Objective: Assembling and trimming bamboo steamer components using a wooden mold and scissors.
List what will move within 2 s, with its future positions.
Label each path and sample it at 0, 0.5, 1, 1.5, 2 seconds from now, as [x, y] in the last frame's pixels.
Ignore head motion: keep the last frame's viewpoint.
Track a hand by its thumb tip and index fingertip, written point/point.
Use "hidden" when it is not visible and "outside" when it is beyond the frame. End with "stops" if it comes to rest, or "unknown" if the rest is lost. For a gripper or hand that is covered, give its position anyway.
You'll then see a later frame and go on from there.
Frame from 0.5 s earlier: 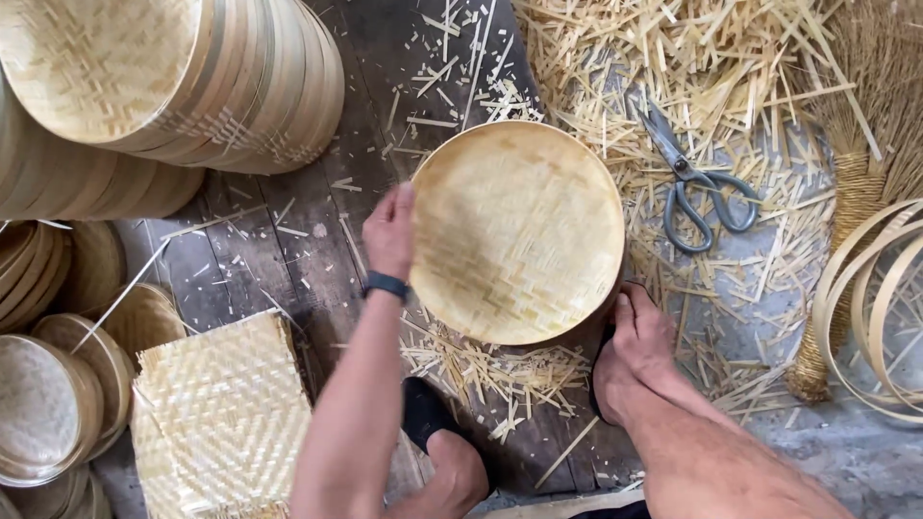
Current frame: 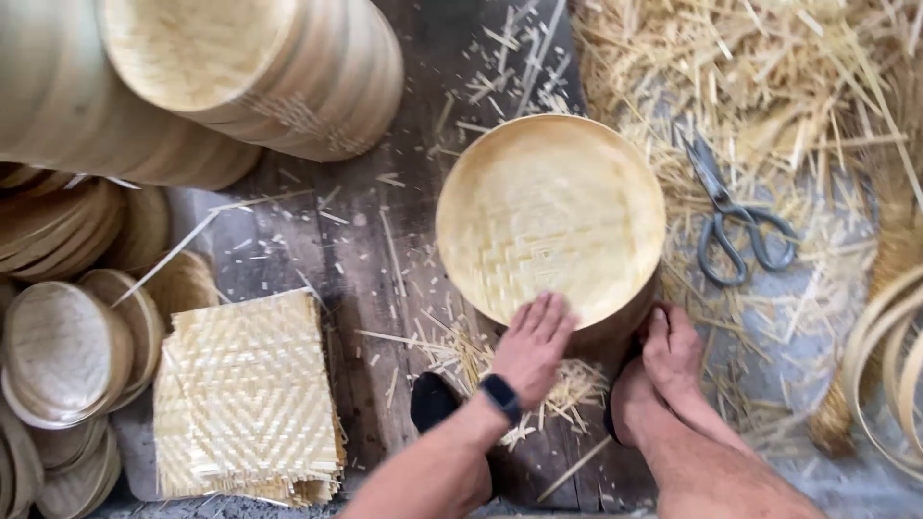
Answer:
round woven bamboo tray: [549, 221] [257, 20] [174, 37] [188, 74] hidden
square woven bamboo mat: [254, 386] [254, 386] [254, 386] [254, 386] [216, 394]
round dark wooden mold: hidden [565, 265] [565, 265] [571, 266] [515, 265]
left hand: [561, 349]/[565, 307] [267, 108]/[297, 73] [217, 94]/[229, 74] [311, 250]/[243, 206] [287, 377]/[287, 373]
right hand: [659, 313]/[653, 302] [653, 312]/[656, 302] [650, 316]/[656, 304] [654, 306]/[638, 330] [568, 348]/[563, 364]

